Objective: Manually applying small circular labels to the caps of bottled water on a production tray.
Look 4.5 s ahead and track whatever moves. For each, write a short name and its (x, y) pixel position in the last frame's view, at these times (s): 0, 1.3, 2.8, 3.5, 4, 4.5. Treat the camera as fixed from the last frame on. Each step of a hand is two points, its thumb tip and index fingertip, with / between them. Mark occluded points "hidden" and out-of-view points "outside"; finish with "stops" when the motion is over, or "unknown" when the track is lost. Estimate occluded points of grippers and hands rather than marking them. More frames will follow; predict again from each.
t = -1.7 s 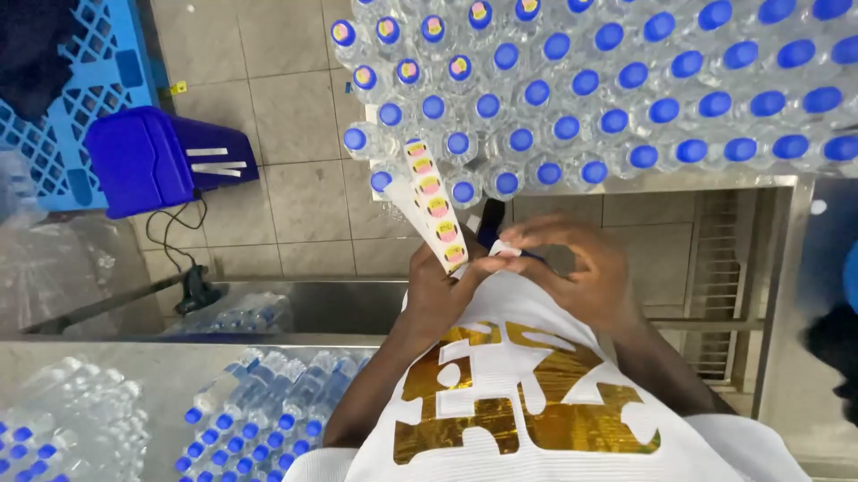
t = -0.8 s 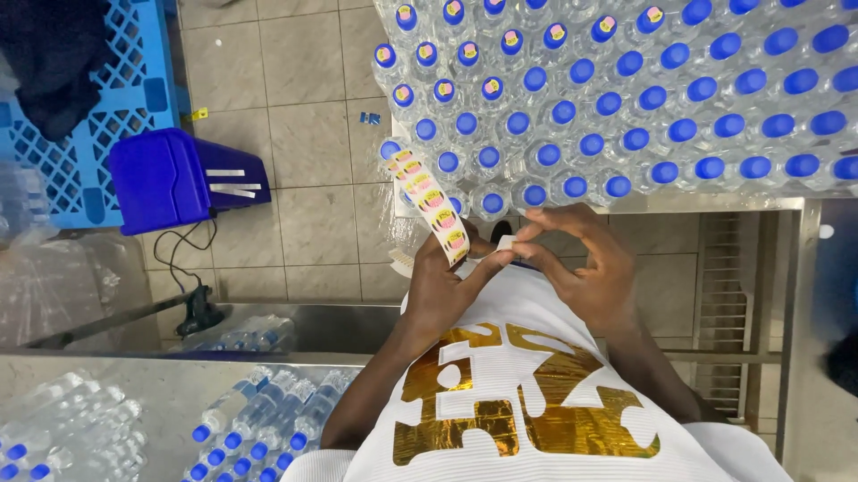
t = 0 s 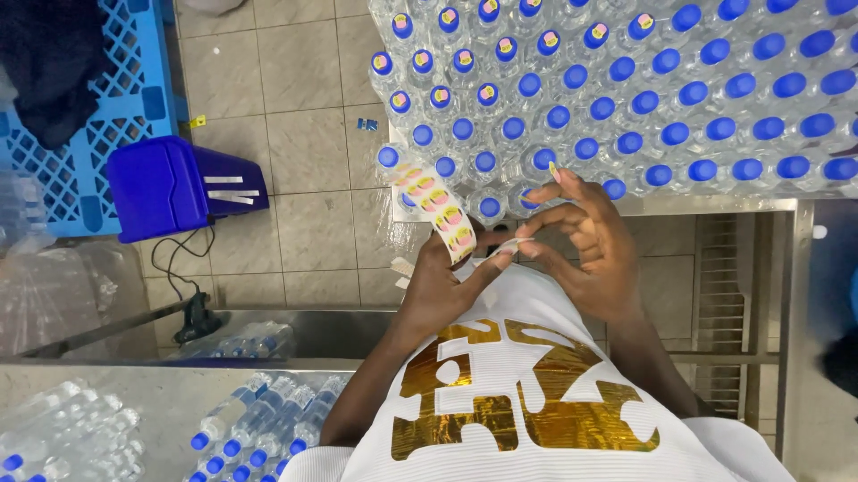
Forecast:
strip of round labels: (449, 218) (446, 205) (359, 250) (357, 242) stops
left hand: (510, 258)/(509, 235) (506, 247)/(503, 234) (421, 263)/(392, 288) stops
right hand: (526, 244)/(563, 168) (517, 236)/(554, 175) (525, 63)/(538, 32) (524, 69)/(538, 29) (520, 65)/(539, 24) (536, 55)/(555, 8)

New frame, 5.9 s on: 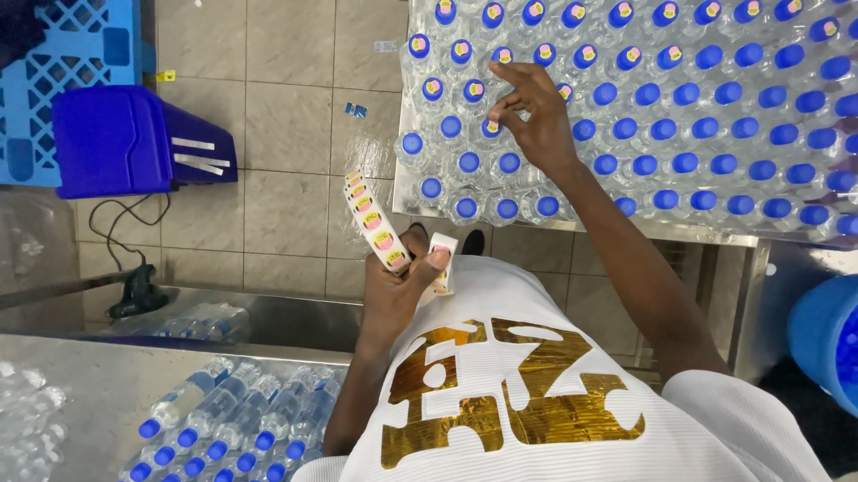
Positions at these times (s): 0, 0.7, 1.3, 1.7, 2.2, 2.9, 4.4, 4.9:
strip of round labels: (381, 237) (368, 247) (370, 240) (362, 240) (352, 241) (351, 234) (439, 190) (442, 184)
round pink and yellow sticker: (493, 126) (452, 126) (455, 124) (486, 130) stops
round pink and yellow sticker: hidden hidden hidden hidden (416, 142) (415, 144) (459, 125) (459, 125)
left hand: (445, 252)/(414, 279) (432, 260)/(404, 287) (433, 253)/(413, 272) (426, 253)/(402, 279) (415, 251)/(392, 281) (412, 245)/(386, 274) (508, 242)/(485, 227) (505, 215)/(502, 204)
right hand: (491, 108)/(492, 67) (449, 121)/(448, 84) (453, 117)/(445, 84) (448, 101)/(446, 81) (411, 141)/(417, 139) (408, 138)/(412, 139) (514, 224)/(516, 208) (519, 206)/(521, 201)

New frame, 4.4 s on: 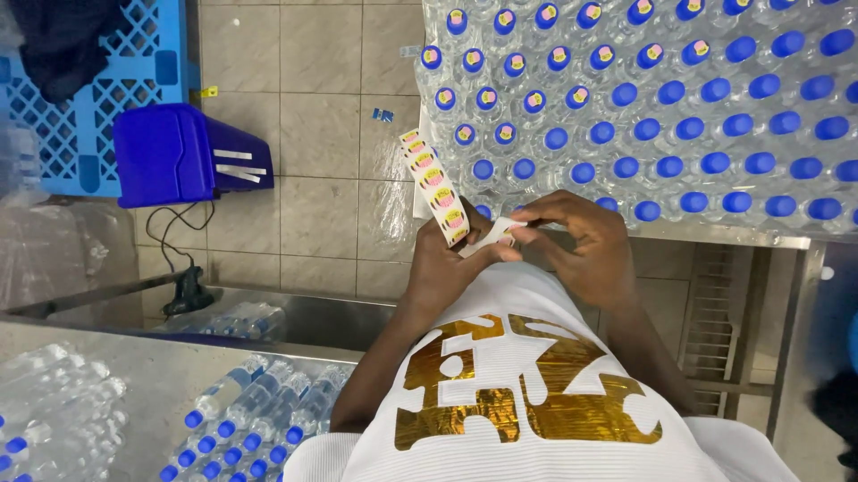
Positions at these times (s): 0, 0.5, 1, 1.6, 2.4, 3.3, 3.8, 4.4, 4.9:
strip of round labels: (442, 198) (446, 192) (450, 195) (461, 200) (467, 202) (468, 199) (462, 197) (474, 205) (567, 240)
left hand: (512, 248)/(491, 233) (509, 222)/(507, 210) (522, 226)/(501, 222) (524, 234)/(514, 229) (526, 233)/(529, 225) (530, 242)/(511, 244) (506, 247)/(505, 233) (530, 248)/(499, 255) (635, 267)/(605, 281)
right hand: (516, 231)/(518, 215) (521, 213)/(522, 208) (516, 229)/(527, 216) (532, 221)/(543, 207) (538, 229)/(562, 185) (534, 236)/(559, 196) (520, 234)/(542, 198) (555, 224)/(581, 179) (644, 78)/(665, 38)

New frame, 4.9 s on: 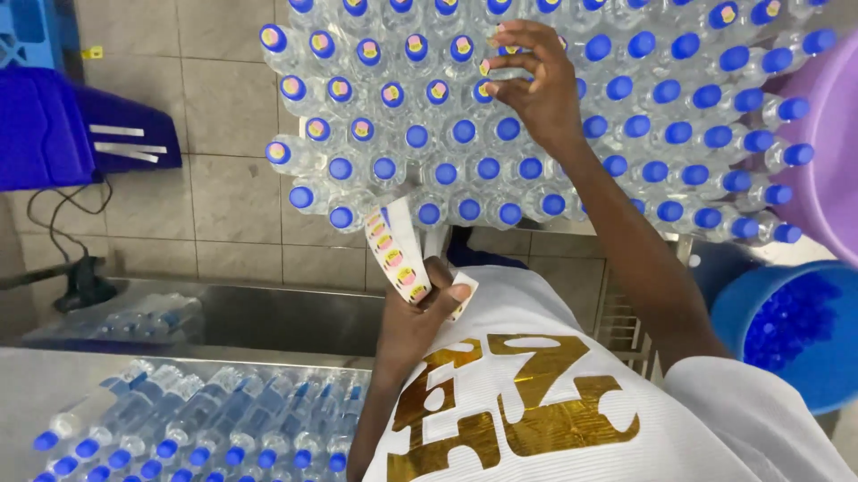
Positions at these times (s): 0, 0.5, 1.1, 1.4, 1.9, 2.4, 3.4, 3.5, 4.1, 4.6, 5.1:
strip of round labels: (401, 257) (388, 246) (358, 241) (357, 244) (366, 246) (368, 246) (377, 246) (376, 247) (382, 240) (377, 245) (389, 243)
left hand: (466, 284)/(439, 298) (460, 272)/(441, 284) (432, 268)/(411, 287) (432, 272)/(409, 292) (439, 276)/(414, 288) (440, 274)/(415, 288) (448, 276)/(425, 293) (447, 276)/(424, 295) (449, 269)/(424, 290) (443, 273)/(423, 287) (452, 274)/(431, 287)
right hand: (484, 82)/(498, 41) (486, 81)/(469, 67) (470, 72)/(484, 33) (503, 55)/(524, 18) (533, 82)/(549, 44) (527, 73)/(549, 31) (583, 80)/(599, 53) (581, 80)/(597, 54) (572, 77)/(586, 54) (639, 71)/(637, 79) (611, 38)/(608, 46)

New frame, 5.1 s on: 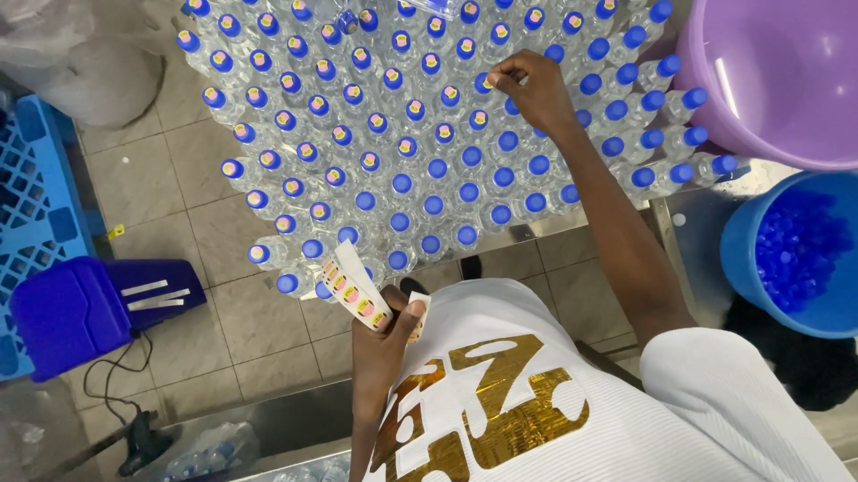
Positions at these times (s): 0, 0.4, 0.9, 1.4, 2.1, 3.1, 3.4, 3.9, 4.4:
strip of round labels: (357, 292) (344, 296) (347, 289) (354, 295) (359, 270) (363, 283) (360, 285) (381, 273) (371, 281)
left hand: (418, 301)/(405, 318) (405, 300)/(398, 320) (408, 295)/(399, 313) (414, 300)/(402, 320) (434, 279)/(418, 294) (438, 275)/(435, 267) (440, 277)/(428, 282) (445, 277)/(440, 266) (450, 282)/(435, 289)
right hand: (488, 74)/(491, 80) (484, 75)/(486, 73) (483, 63)/(488, 78) (533, 31)/(526, 25) (454, 254)/(457, 255) (437, 272)/(433, 262) (440, 282)/(443, 272) (447, 268)/(454, 241) (452, 280)/(458, 215)

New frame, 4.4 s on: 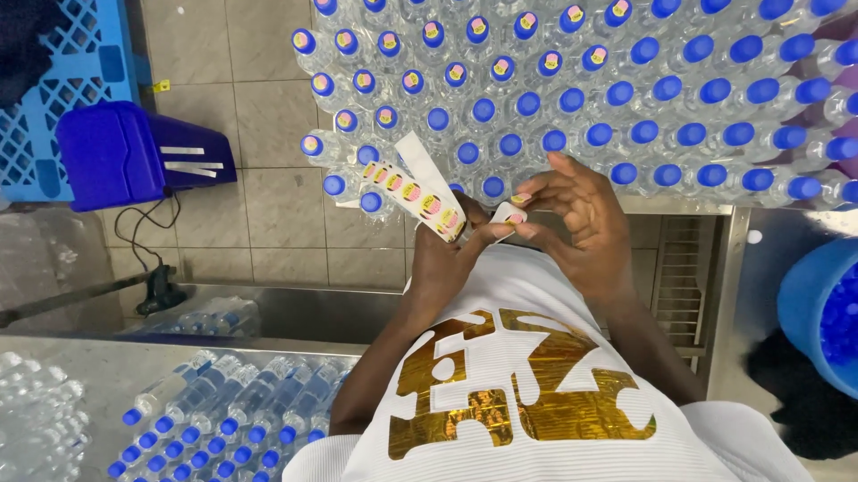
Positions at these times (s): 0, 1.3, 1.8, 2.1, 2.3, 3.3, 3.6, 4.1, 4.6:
strip of round labels: (428, 201) (429, 206) (439, 200) (437, 195) (422, 197) (379, 236) (384, 234) (376, 239) (387, 231)
left hand: (511, 226)/(490, 229) (510, 226)/(509, 204) (515, 225)/(507, 227) (518, 227)/(503, 230) (506, 227)/(485, 238) (470, 255)/(456, 267) (469, 253)/(455, 270) (463, 253)/(449, 270) (475, 248)/(459, 266)
right hand: (517, 224)/(552, 153) (523, 217)/(564, 156) (525, 215)/(567, 152) (539, 220)/(582, 148) (590, 163)/(646, 100) outside outside outside outside

